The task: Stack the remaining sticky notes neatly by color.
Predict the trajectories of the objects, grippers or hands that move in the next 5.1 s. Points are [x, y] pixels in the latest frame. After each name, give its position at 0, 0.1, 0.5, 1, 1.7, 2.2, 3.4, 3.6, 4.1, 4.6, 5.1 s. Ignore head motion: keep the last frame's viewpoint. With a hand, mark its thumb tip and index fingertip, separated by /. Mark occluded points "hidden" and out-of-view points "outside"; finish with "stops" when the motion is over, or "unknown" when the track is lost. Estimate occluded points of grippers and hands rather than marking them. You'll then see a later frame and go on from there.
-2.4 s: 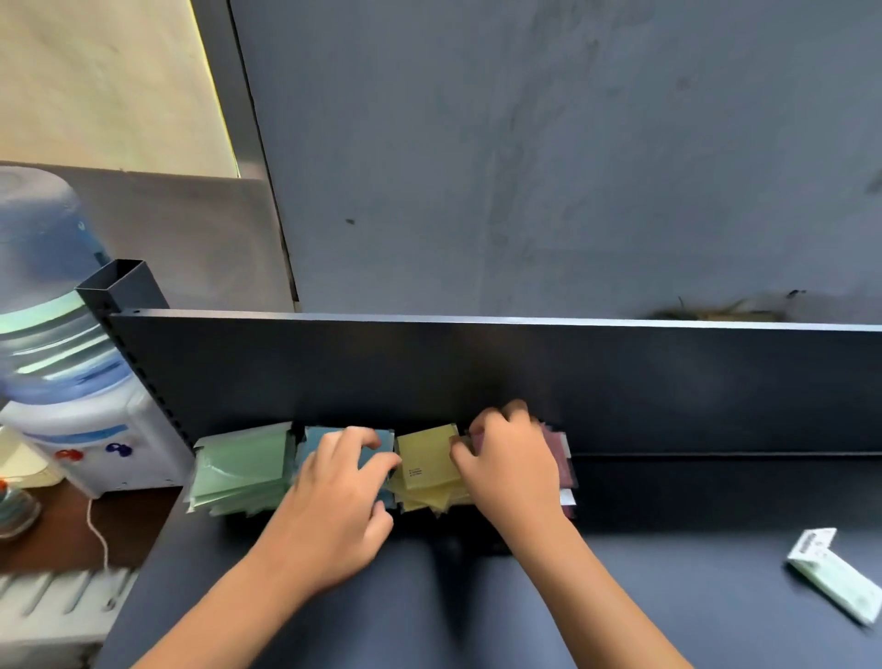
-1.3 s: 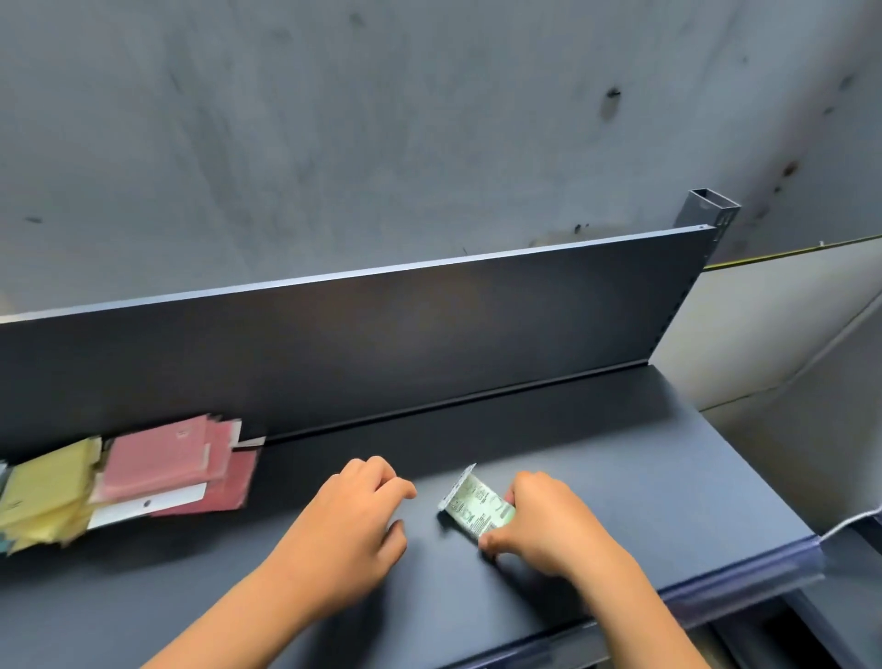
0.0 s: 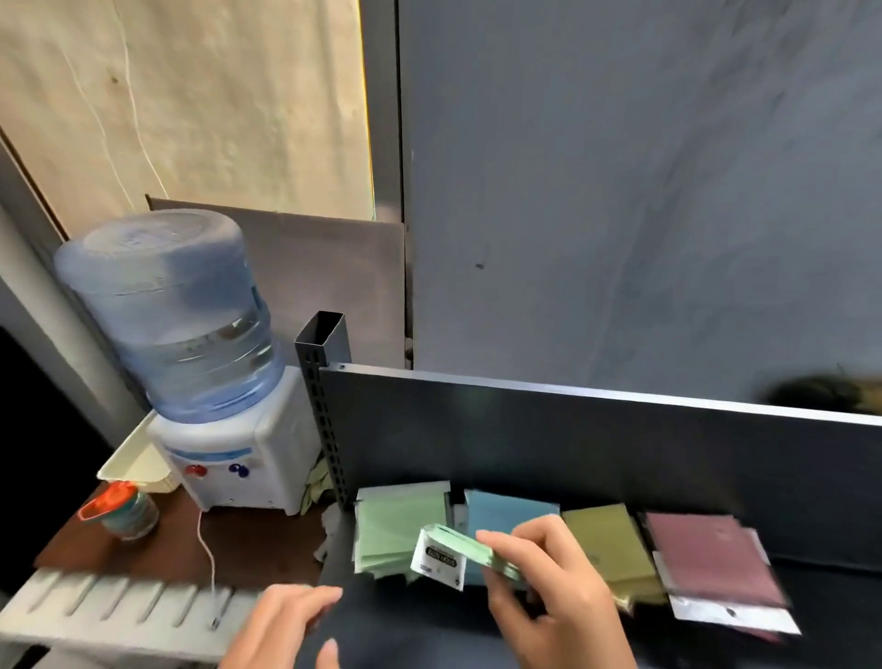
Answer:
small green sticky note pack: [495, 557] [442, 539] [407, 513] [400, 512] [407, 517] [396, 518] [298, 610] [303, 600] [298, 638] [298, 658] outside
bunch of large green sticky note packs: [397, 524] [397, 524] [397, 524] [397, 524] [397, 524] [397, 524] [384, 533] [383, 534] [370, 529] [375, 520] outside

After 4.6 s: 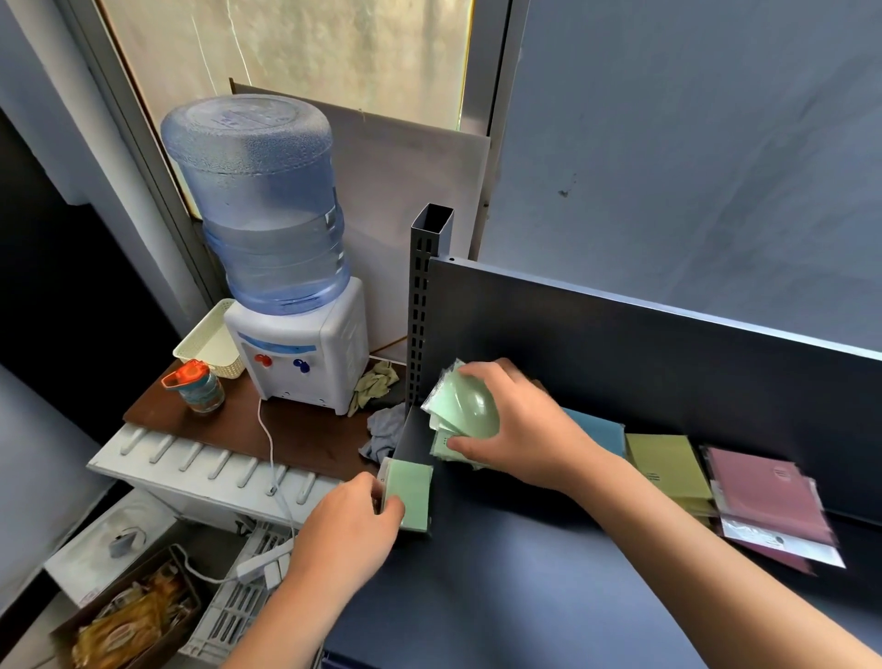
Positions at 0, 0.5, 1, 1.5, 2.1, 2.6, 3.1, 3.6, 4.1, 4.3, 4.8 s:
small green sticky note pack: [407, 494] [405, 523] [420, 518] stops
bunch of large green sticky note packs: [463, 406] [467, 540] [466, 541] [498, 542] [553, 569] [553, 569] [553, 569] [553, 569] [553, 569] hidden hidden
medium green sticky note pack: hidden [468, 432] [468, 432] [472, 431] [467, 533] [458, 534] stops
large green sticky note pack: hidden hidden hidden hidden [477, 432] [477, 432] [463, 433] [445, 434] [488, 487] [503, 556] [526, 557]
small green sticky note pack: hidden hidden hidden hidden hidden hidden hidden hidden [476, 445] [490, 460] [420, 467]
left hand: [393, 491]/[386, 504] [386, 524]/[361, 531] [430, 488]/[406, 429] [462, 461]/[465, 407] [461, 577]/[461, 504] [444, 564]/[419, 443] [456, 571]/[464, 479] [445, 513]/[433, 490] [457, 480]/[445, 428] [511, 491]/[479, 429] [424, 498]/[431, 429]
right hand: [450, 445]/[459, 373] [482, 586]/[471, 518] [486, 591]/[448, 534] [511, 601]/[503, 536] [519, 525]/[513, 492] [488, 483]/[498, 485] [477, 479]/[488, 440] [458, 461]/[463, 441] [522, 509]/[513, 496] [528, 560]/[520, 534] [545, 630]/[566, 584]

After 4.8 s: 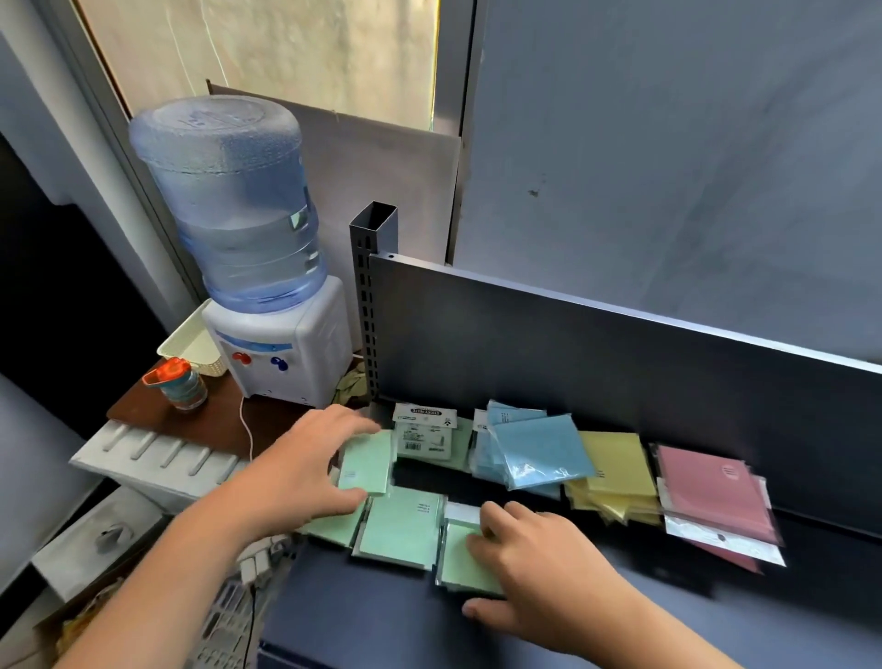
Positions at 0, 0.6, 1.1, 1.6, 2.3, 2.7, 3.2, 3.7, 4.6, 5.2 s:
large green sticky note pack: [469, 552] [489, 561] [489, 561] [489, 561] [489, 561] hidden hidden hidden hidden hidden
small green sticky note pack: [365, 462] [335, 514] [335, 506] [336, 510] [339, 506] [336, 498] [336, 502] [338, 508] [321, 488] [407, 530]
green sticky note pack with barcode label: [423, 433] [397, 434] [379, 518] [399, 523] [399, 523] [399, 523] [399, 523] [369, 534] [392, 527] [477, 551]
large green sticky note pack: [459, 444] [459, 444] [459, 444] [416, 440] [426, 449] [485, 565] [473, 546] [518, 540] [518, 540] [483, 561]
left hand: [365, 492]/[379, 425] [335, 548]/[359, 461] [344, 569]/[339, 436] [342, 548]/[354, 443] [338, 543]/[358, 459] [333, 536]/[354, 457] [337, 542]/[356, 460] [343, 539]/[362, 461] [336, 525]/[335, 449] [401, 582]/[420, 464]
right hand: [477, 623]/[504, 579] [415, 452]/[417, 428] [387, 548]/[388, 490] [430, 459]/[416, 423] [427, 495]/[402, 431] [523, 641]/[504, 576] [492, 637]/[491, 564] [373, 554]/[366, 493] [414, 570]/[400, 483] [490, 601]/[483, 501]

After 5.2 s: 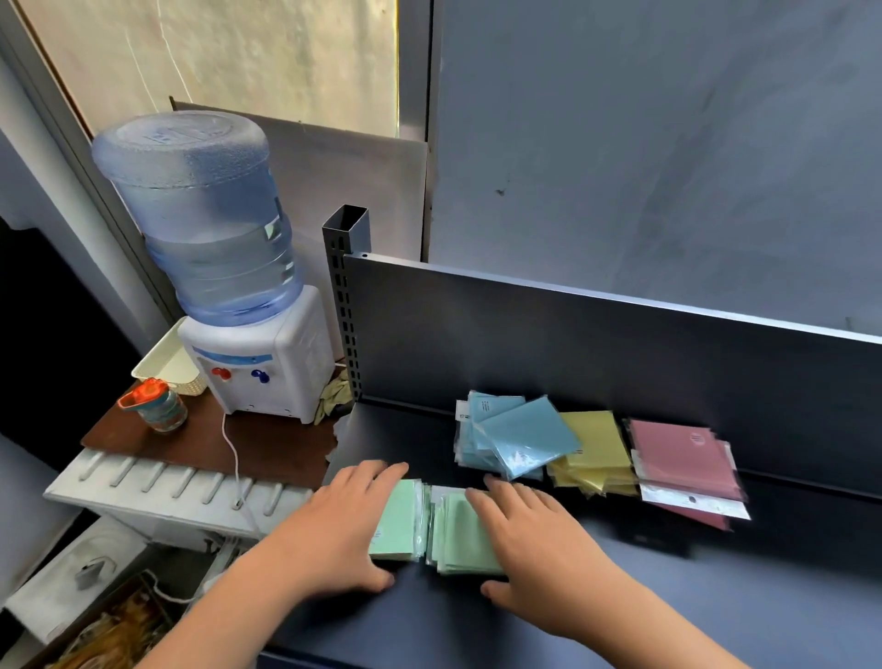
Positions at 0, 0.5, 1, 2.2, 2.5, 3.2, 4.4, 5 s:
small green sticky note pack: [397, 520] [372, 511] [344, 484] [407, 455] [409, 448] [391, 453] [388, 440] [388, 445]
green sticky note pack with barcode label: [466, 534] [441, 549] [405, 541] hidden hidden hidden hidden hidden
large green sticky note pack: [471, 541] [441, 555] [402, 544] [392, 396] [399, 387] [382, 399] [388, 387] [398, 387]
large blue sticky note pack: [528, 436] [528, 436] [528, 436] [528, 436] [528, 436] [528, 436] [528, 436] [490, 424]
left hand: [394, 570]/[405, 456] [367, 561]/[381, 462] [357, 529]/[337, 445] [376, 475]/[412, 413] [391, 487]/[411, 402] [401, 473]/[356, 381] [395, 458]/[371, 380] [394, 456]/[339, 384]
right hand: [481, 578]/[468, 485] [461, 608]/[457, 508] [417, 534]/[432, 467] [418, 397]/[410, 389] [427, 402]/[426, 400] [408, 472]/[407, 394] [408, 425]/[428, 354] [491, 473]/[486, 407]

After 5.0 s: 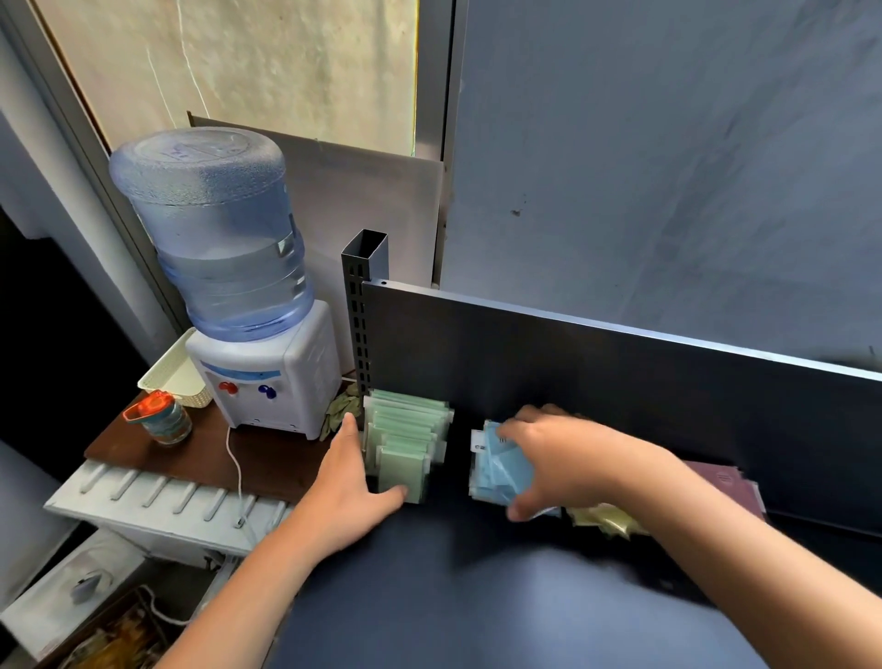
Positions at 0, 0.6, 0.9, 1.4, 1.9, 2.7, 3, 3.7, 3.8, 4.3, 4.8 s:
large blue sticky note pack: [513, 466] [509, 505] [453, 579] [426, 592] [412, 596] [355, 575] [355, 575] [355, 575] [355, 575] [383, 580] [389, 583]
medium blue sticky note pack: hidden hidden [507, 463] [497, 462] [497, 607] [475, 591] [474, 593] [483, 623] [483, 623] hidden hidden
medium blue sticky note pack: hidden hidden hidden hidden [519, 461] [504, 484] [534, 595] [478, 578] stops
left hand: [406, 489]/[350, 410] [499, 498]/[512, 507] [424, 570]/[425, 572] [384, 571]/[357, 544] [410, 589]/[419, 542] [467, 603]/[464, 534] [466, 602]/[473, 532] [477, 612]/[474, 531] [482, 593]/[465, 520] [376, 537]/[407, 535] [427, 562]/[439, 542]
right hand: [509, 513]/[502, 439] [503, 561]/[487, 459] [511, 498]/[504, 448] [525, 468]/[502, 457] [564, 630]/[520, 626] [538, 488]/[532, 485] [564, 600]/[567, 601] [493, 507]/[511, 483] [498, 482]/[512, 482] [507, 479]/[511, 440] [504, 519]/[514, 466]

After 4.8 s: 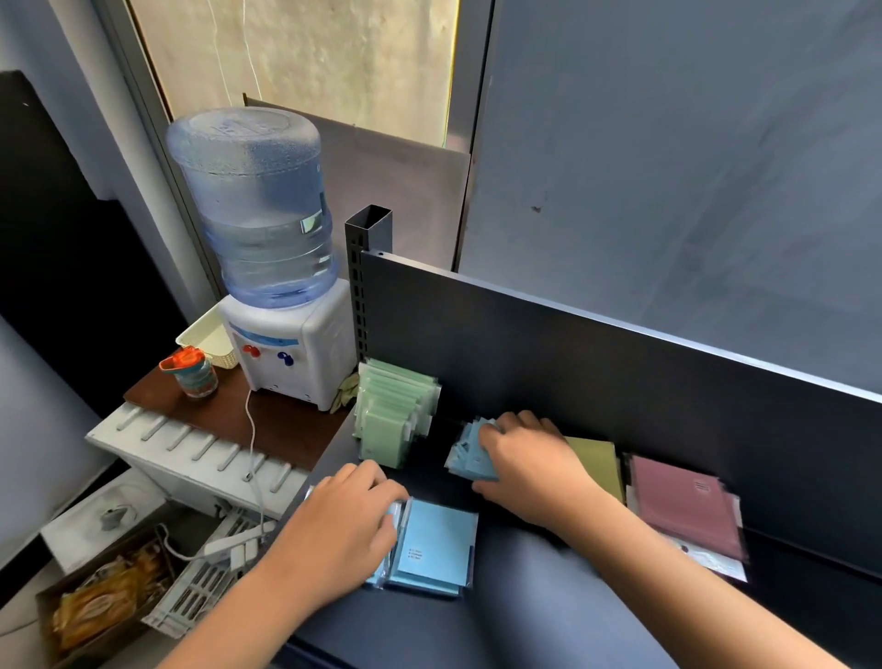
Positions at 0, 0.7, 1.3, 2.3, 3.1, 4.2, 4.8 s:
large blue sticky note pack: [361, 538] [332, 542] stops
small blue sticky note pack: [477, 450] [525, 582] [534, 588] [537, 569] [507, 563] stops
bunch of blue sticky note packs: hidden [519, 462] [519, 462] [497, 459] [473, 447] [351, 483] [330, 513]
left hand: [391, 517]/[406, 502] [483, 476]/[491, 450] [498, 471]/[490, 467] [526, 624]/[521, 596] [418, 496]/[428, 484] [324, 460]/[351, 470] [314, 503]/[303, 512]
right hand: [472, 492]/[491, 446] [513, 651]/[526, 561] [517, 632]/[506, 543] [535, 479]/[522, 458] [470, 482]/[470, 410] [352, 531]/[351, 441] [350, 582]/[375, 483]

